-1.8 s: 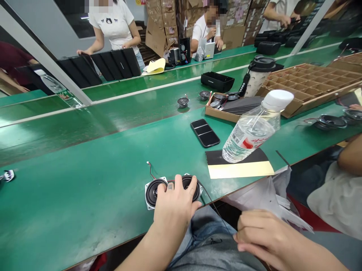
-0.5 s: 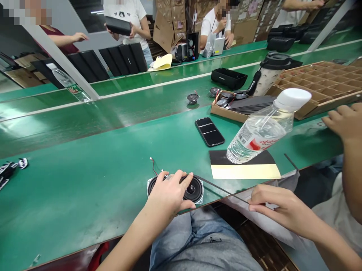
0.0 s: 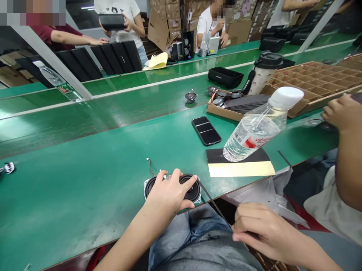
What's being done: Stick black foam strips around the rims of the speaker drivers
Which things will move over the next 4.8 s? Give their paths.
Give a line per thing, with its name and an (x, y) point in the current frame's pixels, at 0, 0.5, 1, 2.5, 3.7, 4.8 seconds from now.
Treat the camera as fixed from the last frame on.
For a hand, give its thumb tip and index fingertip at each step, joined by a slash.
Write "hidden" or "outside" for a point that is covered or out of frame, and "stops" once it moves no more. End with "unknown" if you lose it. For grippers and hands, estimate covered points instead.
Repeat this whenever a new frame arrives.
black speaker driver with square metal frame: (189, 188) (193, 188) (193, 191) (191, 191) (192, 193) (194, 195)
black foam strip: (215, 205) (216, 188) (213, 177) (209, 198) (202, 177) (201, 181)
left hand: (191, 204)/(195, 176) (205, 198)/(196, 169) (189, 202)/(195, 179) (189, 207)/(199, 179) (190, 210)/(191, 177) (197, 208)/(191, 180)
right hand: (236, 231)/(241, 238) (235, 200)/(237, 204) (236, 177)/(238, 179) (221, 217)/(224, 218) (209, 173)/(207, 173) (210, 184)/(210, 183)

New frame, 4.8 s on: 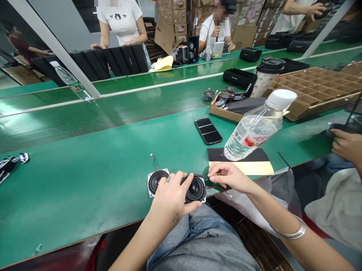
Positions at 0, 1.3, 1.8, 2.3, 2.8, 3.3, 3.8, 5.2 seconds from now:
black speaker driver with square metal frame: (194, 189) (196, 189) (183, 163) (178, 160) (173, 158) stops
black speaker driver with square metal frame: (158, 182) (158, 182) (158, 182) (158, 182) (158, 182) (158, 182) (157, 182) (147, 200)
black foam strip: hidden hidden hidden hidden (230, 166) (302, 186) (264, 195) (173, 266)
left hand: (196, 201)/(192, 175) (202, 199)/(198, 176) (187, 170)/(181, 153) (184, 166)/(175, 154) (179, 163)/(171, 150) (175, 163)/(165, 146) (162, 192)/(158, 169) outside/(175, 233)
right hand: (210, 178)/(210, 178) (216, 187)/(200, 188) (209, 159)/(210, 158) (217, 162)/(211, 161) (234, 179)/(233, 176) (344, 213)/(334, 212) (310, 187)/(290, 186) (173, 253)/(168, 242)

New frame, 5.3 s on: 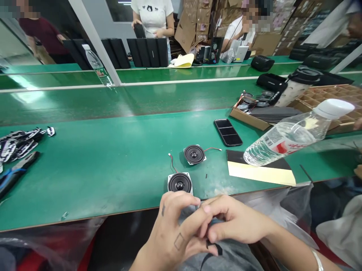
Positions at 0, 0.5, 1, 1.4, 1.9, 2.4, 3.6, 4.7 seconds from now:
black speaker driver with square metal frame: (180, 184) (180, 184) (179, 189) (177, 193) (177, 193) (178, 192) (180, 191) (183, 190)
black foam strip: (214, 245) (214, 214) (224, 189) (214, 181) (213, 179) (211, 179) (214, 171) (220, 184)
left hand: (217, 252)/(206, 210) (194, 222)/(184, 194) (183, 205)/(177, 180) (182, 211)/(177, 178) (180, 209)/(176, 181) (179, 207)/(175, 185) (183, 210)/(182, 179) (184, 211)/(184, 180)
right hand: (208, 243)/(202, 242) (214, 213)/(213, 217) (185, 178)/(190, 181) (182, 176)/(184, 181) (182, 176)/(186, 181) (180, 176)/(186, 180) (253, 154)/(253, 158) (263, 193)/(264, 197)

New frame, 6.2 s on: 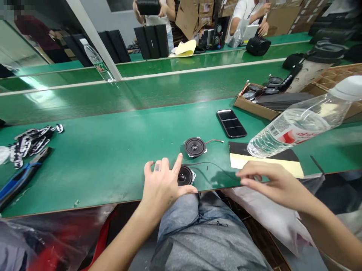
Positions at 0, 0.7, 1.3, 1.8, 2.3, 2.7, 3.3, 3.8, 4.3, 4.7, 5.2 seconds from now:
black foam strip: (211, 164) (210, 164) (212, 173) (212, 187) (207, 196) (207, 190) (204, 161) (200, 159) (202, 167) (203, 171) (203, 177)
left hand: (193, 188)/(181, 156) (184, 196)/(181, 168) (185, 194)/(185, 167) (186, 192)/(188, 168) (188, 192)/(190, 169) (190, 188)/(195, 169) (185, 194)/(187, 164) (188, 192)/(183, 166) (191, 191)/(187, 164) (189, 189)/(189, 164) (191, 191)/(193, 166)
right hand: (242, 182)/(237, 181) (240, 163)/(239, 166) (242, 181)/(240, 184) (239, 206)/(235, 209) (227, 219)/(225, 226) (223, 204)/(221, 209) (222, 158)/(220, 160) (217, 155)/(217, 158) (221, 171)/(219, 172) (220, 182)/(217, 184) (213, 188)/(211, 189)

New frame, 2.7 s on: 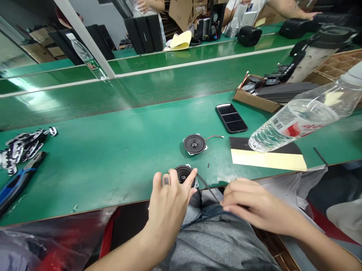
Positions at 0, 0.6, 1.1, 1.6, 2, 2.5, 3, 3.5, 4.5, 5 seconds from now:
black foam strip: (209, 189) (205, 159) (200, 157) (202, 165) (204, 170) (204, 176) (203, 173) (200, 160) (194, 164) (197, 170)
left hand: (191, 188)/(195, 168) (186, 193)/(187, 162) (189, 191)/(183, 165) (192, 191)/(186, 163) (190, 189)/(189, 162) (192, 190)/(193, 164) (196, 186)/(194, 164) (188, 193)/(194, 161) (192, 197)/(187, 166) (192, 196)/(189, 166)
right hand: (226, 204)/(224, 209) (223, 155)/(221, 158) (218, 152)/(218, 155) (222, 168)/(220, 169) (221, 180)/(218, 182) (215, 186)/(213, 188) (210, 180)/(209, 179) (207, 163)/(207, 164) (202, 163)/(202, 165) (204, 173)/(204, 175)

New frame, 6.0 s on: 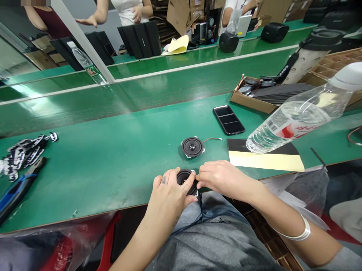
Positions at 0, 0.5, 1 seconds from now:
left hand: (190, 197)/(194, 172) (190, 197)/(187, 171) (182, 191)/(190, 165)
right hand: (197, 182)/(203, 182) (210, 167)/(200, 160) (193, 156)/(176, 136)

